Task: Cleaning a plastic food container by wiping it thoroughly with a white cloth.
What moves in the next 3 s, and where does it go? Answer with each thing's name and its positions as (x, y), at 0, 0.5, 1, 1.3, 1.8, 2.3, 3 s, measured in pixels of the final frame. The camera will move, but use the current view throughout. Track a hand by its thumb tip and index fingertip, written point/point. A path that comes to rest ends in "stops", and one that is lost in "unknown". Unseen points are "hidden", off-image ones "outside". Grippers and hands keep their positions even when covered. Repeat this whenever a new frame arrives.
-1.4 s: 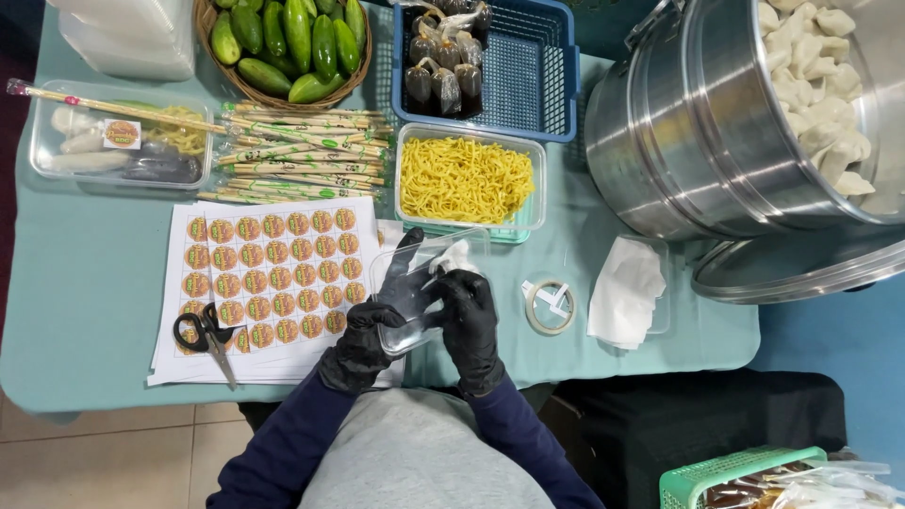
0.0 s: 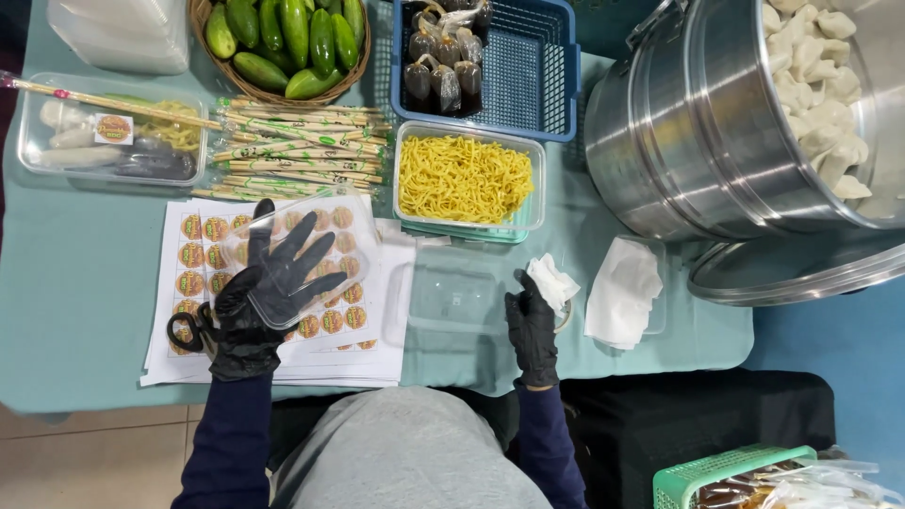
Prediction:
clear plastic food container: (301, 260) (438, 290) (447, 282) (453, 279) stops
left hand: (259, 269)/(269, 210) (390, 254)/(416, 241) (394, 264)/(382, 233) (420, 278)/(408, 242) (426, 280)/(412, 242) (422, 274)/(408, 236) (391, 252)/(388, 222)
right hand: (516, 278)/(520, 270) (499, 285)/(508, 264) (498, 280)/(507, 262) (505, 279)/(513, 261) (498, 288)/(520, 264) (490, 286)/(514, 260) (491, 222)/(494, 200)

